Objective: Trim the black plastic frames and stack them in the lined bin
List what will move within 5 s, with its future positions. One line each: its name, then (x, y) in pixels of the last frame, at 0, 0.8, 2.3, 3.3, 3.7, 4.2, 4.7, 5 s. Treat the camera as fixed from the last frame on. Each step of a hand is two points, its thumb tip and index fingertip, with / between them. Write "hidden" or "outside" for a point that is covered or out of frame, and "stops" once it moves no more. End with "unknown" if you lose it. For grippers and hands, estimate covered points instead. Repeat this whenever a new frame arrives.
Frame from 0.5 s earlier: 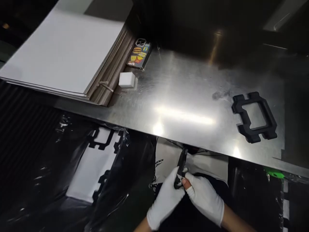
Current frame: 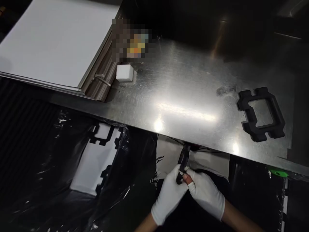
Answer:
black plastic frame: (182, 164) (185, 164) (157, 161) (169, 167) (169, 167) (170, 169) (153, 183) (175, 126)
utility knife: (182, 173) (185, 175) (194, 161) (186, 181) (186, 181) (187, 179) (216, 170) (219, 122)
left hand: (188, 180)/(189, 176) (189, 180)/(189, 178) (170, 164)/(169, 170) (185, 181)/(182, 174) (184, 181)/(180, 176) (185, 181)/(180, 177) (152, 183)/(160, 209) (177, 116)/(181, 138)
right hand: (185, 174)/(181, 178) (187, 175)/(183, 179) (186, 168)/(184, 165) (186, 182)/(191, 187) (186, 182)/(191, 188) (187, 181)/(193, 186) (214, 174)/(218, 187) (216, 128)/(215, 129)

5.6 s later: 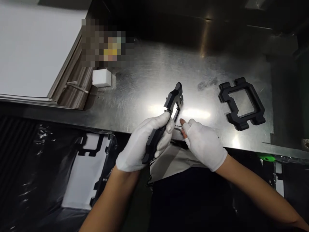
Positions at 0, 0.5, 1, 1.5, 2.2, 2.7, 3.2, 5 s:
black plastic frame: (164, 122) (152, 124) (101, 180) (128, 176) (152, 179) (153, 183) (155, 185) hidden
utility knife: (179, 128) (195, 109) (203, 110) stops
white sponge block: (102, 78) (102, 78) (102, 78) (104, 87) (154, 161) (157, 170) (160, 170) (149, 192)
left hand: (169, 112)/(171, 133) (147, 114)/(144, 137) outside/(113, 166) (141, 198)/(135, 170) (154, 194)/(158, 164) (155, 200)/(158, 164) (156, 203)/(160, 167) unknown
right hand: (183, 128)/(184, 126) (199, 116)/(198, 107) (154, 135)/(152, 138) (104, 98)/(100, 92) (154, 172)/(150, 165) (160, 176)/(154, 170) (164, 176)/(158, 170) (153, 194)/(147, 184)

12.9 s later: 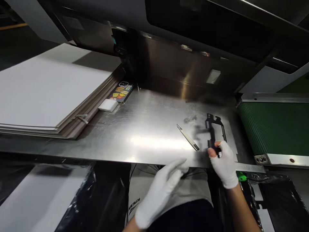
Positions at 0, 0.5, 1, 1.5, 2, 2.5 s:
black plastic frame: (216, 134) (185, 168) (151, 208) (154, 206) stops
utility knife: (188, 137) (180, 133) (170, 169) (155, 224) stops
right hand: (206, 151)/(210, 150) (185, 134)/(184, 133) unknown

